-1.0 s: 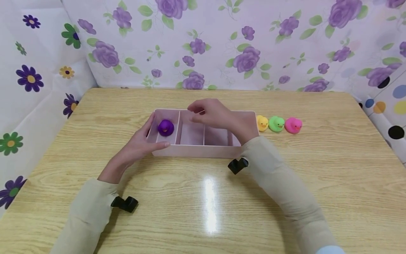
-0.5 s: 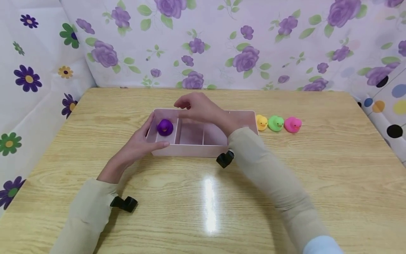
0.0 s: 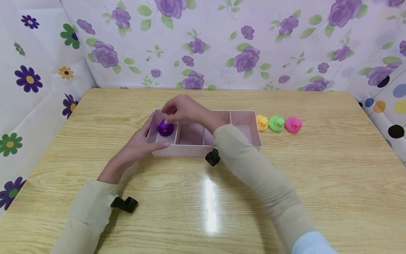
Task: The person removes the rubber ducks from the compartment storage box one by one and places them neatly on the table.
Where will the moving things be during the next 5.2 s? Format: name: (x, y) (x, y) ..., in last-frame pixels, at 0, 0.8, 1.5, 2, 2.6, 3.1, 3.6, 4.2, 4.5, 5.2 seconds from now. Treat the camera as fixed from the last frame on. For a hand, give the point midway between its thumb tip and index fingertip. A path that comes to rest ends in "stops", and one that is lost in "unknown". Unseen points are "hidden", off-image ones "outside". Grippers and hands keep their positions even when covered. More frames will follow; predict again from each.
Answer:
purple rubber duck: (166, 128) (165, 128) (163, 127) (164, 127) (163, 127) (167, 127) (174, 127) (194, 122) (204, 121) (225, 118)
right hand: (163, 118) (159, 128) (157, 129) (156, 126) (156, 129) (163, 128) (169, 126) (189, 122) (198, 120) (222, 116)

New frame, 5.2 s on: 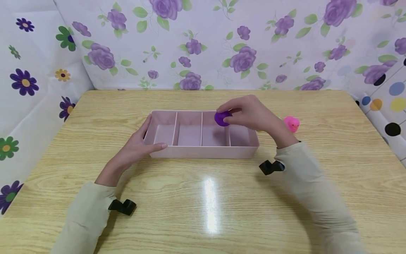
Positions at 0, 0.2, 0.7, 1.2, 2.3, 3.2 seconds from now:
purple rubber duck: (222, 119) (229, 118) (245, 115) (263, 111) (297, 112) (308, 122)
right hand: (219, 117) (225, 116) (242, 115) (259, 111) (292, 109) (304, 118)

